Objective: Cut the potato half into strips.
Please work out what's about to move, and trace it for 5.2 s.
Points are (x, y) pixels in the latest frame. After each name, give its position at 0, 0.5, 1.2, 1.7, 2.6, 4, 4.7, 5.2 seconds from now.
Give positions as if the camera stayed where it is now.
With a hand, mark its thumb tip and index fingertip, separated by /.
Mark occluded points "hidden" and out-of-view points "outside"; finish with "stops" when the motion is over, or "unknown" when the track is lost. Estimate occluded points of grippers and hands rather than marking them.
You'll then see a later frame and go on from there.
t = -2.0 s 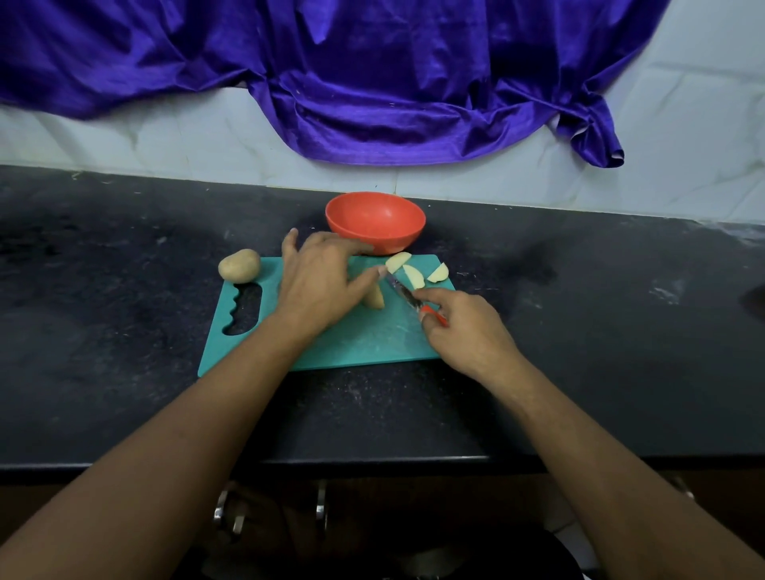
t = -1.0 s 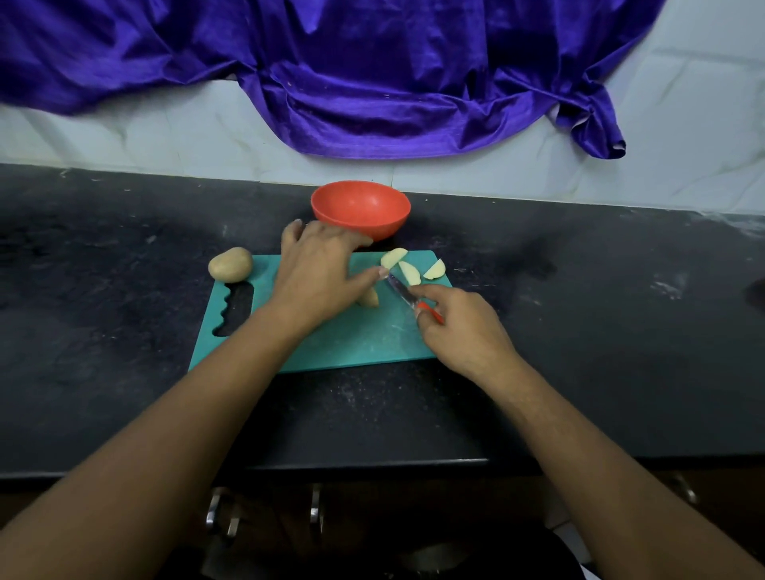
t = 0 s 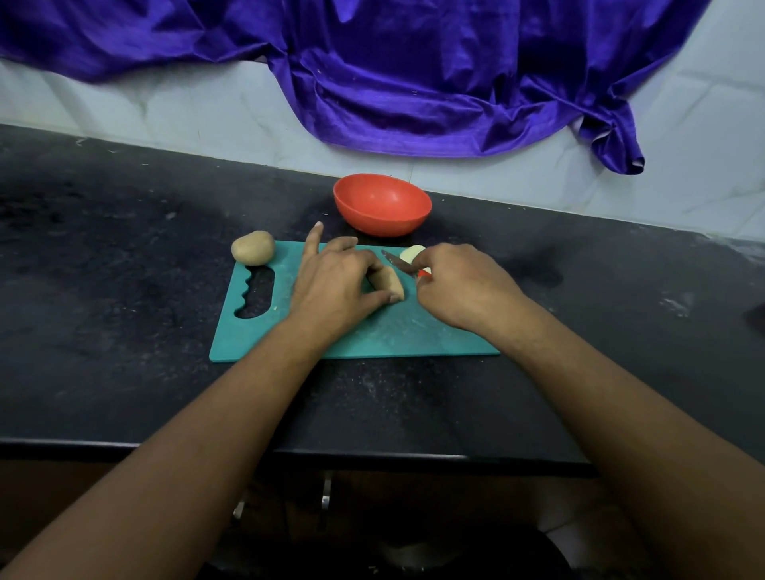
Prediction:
orange-handled knife: (410, 268) (401, 269) (382, 262) (394, 276) (403, 281) (419, 301) (451, 318) (434, 304)
left hand: (397, 293)/(379, 274) (394, 289)/(379, 267) (382, 285)/(376, 277) (391, 293)/(380, 271) (394, 287)/(379, 267) stops
right hand: (422, 277)/(411, 270) (409, 281)/(404, 271) (394, 278)/(394, 276) (410, 305)/(397, 263) (419, 299)/(424, 300) (433, 321)/(435, 325) (458, 321)/(471, 353) (438, 307)/(453, 334)

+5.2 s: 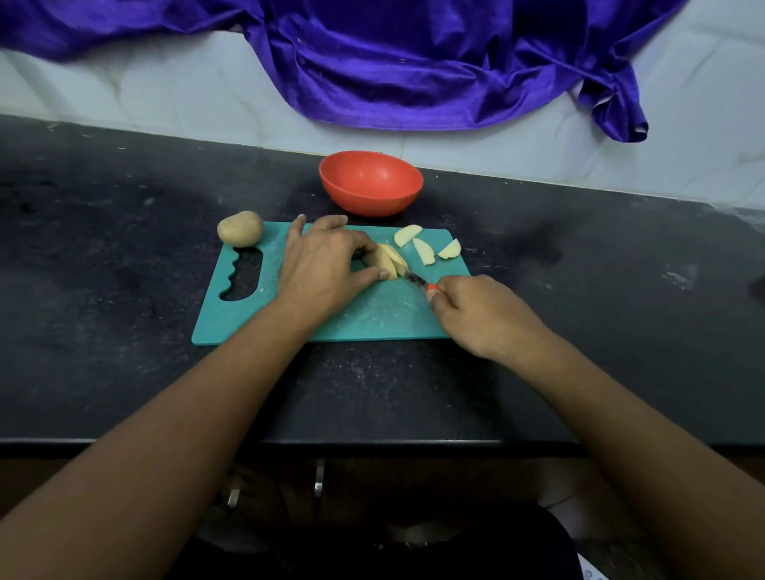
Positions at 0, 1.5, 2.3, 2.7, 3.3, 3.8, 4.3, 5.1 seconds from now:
orange-handled knife: (424, 285) (397, 258) (383, 256) (394, 258) (391, 260) (395, 269) (398, 266) (403, 269)
left hand: (387, 270)/(371, 249) (382, 269)/(368, 253) (379, 268)/(372, 255) (380, 269)/(370, 253) (382, 269)/(370, 258) (381, 270)/(369, 256) (382, 271)/(378, 255) (391, 269)/(382, 263)
right hand: (429, 288)/(445, 316) (408, 269)/(419, 286) (398, 270)/(404, 277) (404, 268)/(415, 283) (406, 273)/(411, 273) (408, 284)/(414, 283) (410, 283)/(415, 284) (412, 284)/(420, 289)

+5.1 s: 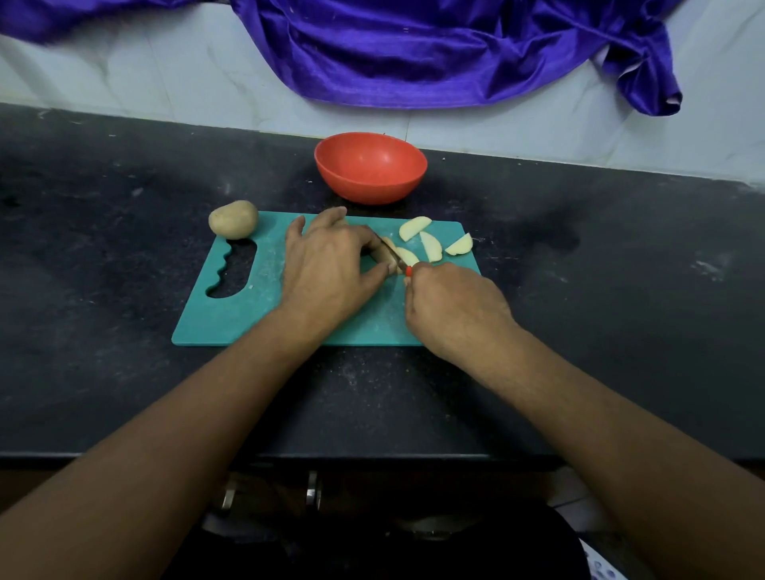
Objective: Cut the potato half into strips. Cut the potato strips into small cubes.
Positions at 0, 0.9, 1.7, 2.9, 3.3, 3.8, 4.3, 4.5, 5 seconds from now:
orange-handled knife: (402, 263) (400, 266) (440, 301) (497, 207) (514, 223) (518, 218) (456, 225) (485, 215) (487, 214)
potato half: (385, 255) (388, 256) (391, 262) (401, 277) (414, 271) (377, 285) stops
small bunch of potato strips: hidden hidden hidden hidden hidden hidden (384, 268) (402, 281) (402, 281)
left hand: (388, 263)/(379, 256) (393, 265)/(378, 248) (394, 265)/(379, 237) (398, 275)/(401, 268) (418, 262)/(428, 250) (428, 253)/(446, 252) (413, 277)/(401, 259) (433, 253)/(428, 226) (423, 242)/(421, 229)
right hand: (411, 279)/(420, 285) (415, 282)/(416, 285) (445, 311)/(468, 338) (482, 236)/(479, 249) (494, 251)/(485, 253) (500, 250)/(489, 260) (461, 246)/(453, 251) (474, 242)/(468, 250) (476, 242)/(469, 251)

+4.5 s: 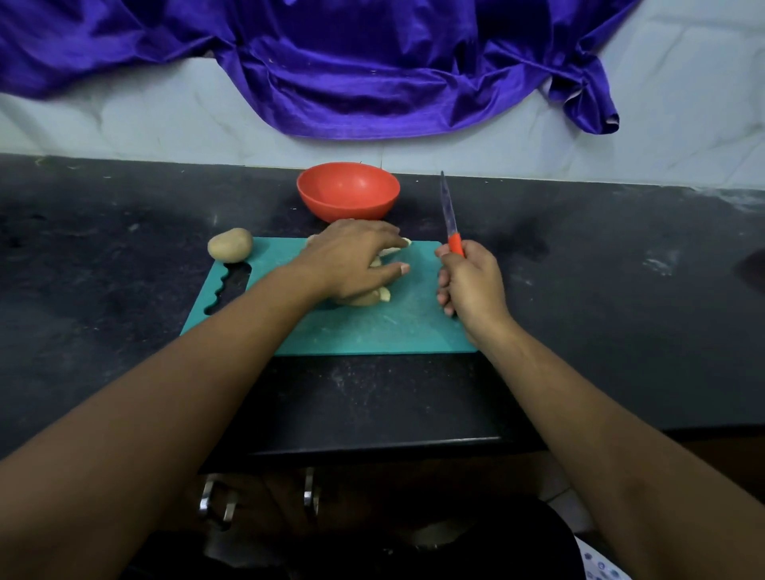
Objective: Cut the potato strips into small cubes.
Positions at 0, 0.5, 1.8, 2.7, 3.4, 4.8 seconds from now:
orange-handled knife: (452, 228) (453, 228) (449, 227) (449, 230) (427, 256) (419, 275)
pale potato slice: (398, 246) (393, 247) (374, 266) hidden hidden hidden
small bunch of potato strips: (382, 293) (382, 293) (376, 286) (383, 288) (396, 277) (386, 272)
left hand: (407, 264)/(403, 242) (398, 256)/(396, 245) (383, 272)/(378, 251) (389, 287)/(386, 276) (404, 274)/(387, 268) (381, 268)/(375, 265)
right hand: (444, 253)/(439, 261) (445, 253)/(440, 262) (444, 254)/(438, 261) (445, 255)/(440, 263) (435, 270)/(424, 274) (431, 286)/(415, 258)

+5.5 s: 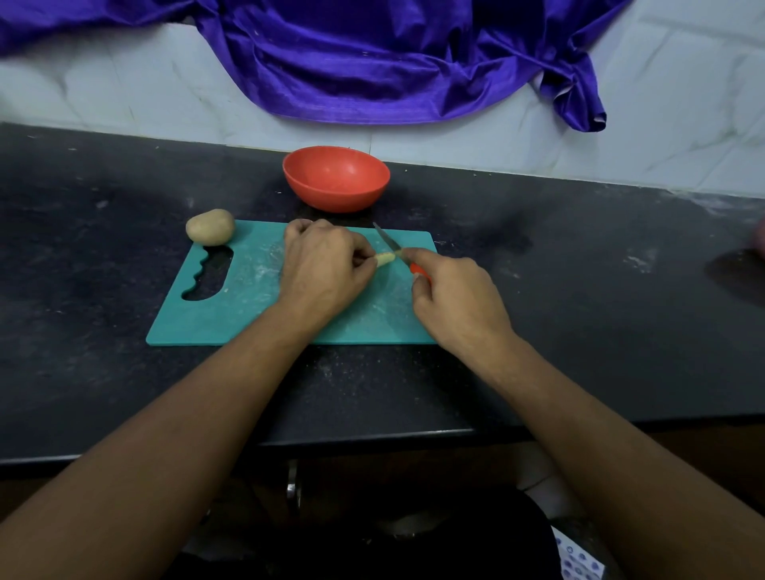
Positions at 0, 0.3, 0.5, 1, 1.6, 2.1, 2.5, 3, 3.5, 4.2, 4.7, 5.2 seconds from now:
orange-handled knife: (406, 259) (401, 261) (400, 257) (397, 262) (403, 263) (402, 259) (398, 259) (388, 262) (405, 257) (386, 274) (405, 261) (391, 259)
right hand: (420, 272)/(401, 242) (426, 280)/(403, 247) (423, 276)/(402, 242) (418, 274)/(396, 247) (417, 273)/(399, 247) (421, 275)/(403, 248) (413, 267)/(393, 241) (407, 278)/(386, 248) (418, 267)/(401, 245) (401, 280)/(380, 252) (420, 271)/(402, 247) (409, 268)/(383, 246)

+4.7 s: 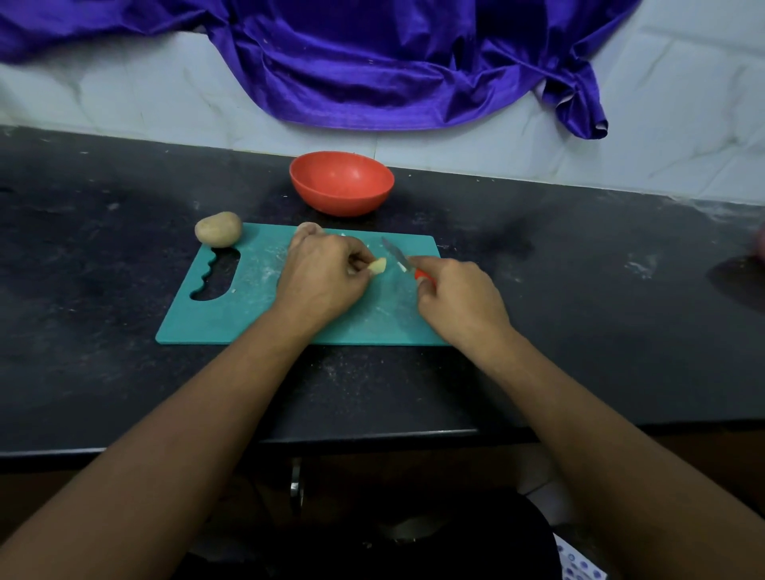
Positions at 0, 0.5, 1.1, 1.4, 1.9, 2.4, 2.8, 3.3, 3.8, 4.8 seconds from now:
orange-handled knife: (409, 264) (395, 262) (390, 274) (410, 267) (390, 266) (385, 267) (409, 254) (425, 250) (424, 250) (423, 275)
long potato strip: hidden hidden hidden hidden hidden hidden hidden hidden (347, 289) (387, 285)
left hand: (377, 261)/(372, 255) (382, 256)/(369, 256) (378, 255)/(371, 255) (368, 260)/(372, 254) (379, 262)/(367, 266) (372, 260)/(364, 269) (372, 261)/(367, 266) (386, 237)/(386, 236) (373, 267)/(360, 259) (382, 284)/(375, 277)
right hand: (423, 274)/(406, 251) (413, 271)/(388, 249) (411, 294)/(392, 257) (424, 276)/(407, 252) (407, 274)/(388, 258) (407, 288)/(391, 256) (423, 267)/(408, 249) (435, 259)/(428, 245) (432, 264)/(426, 243) (436, 283)/(420, 263)

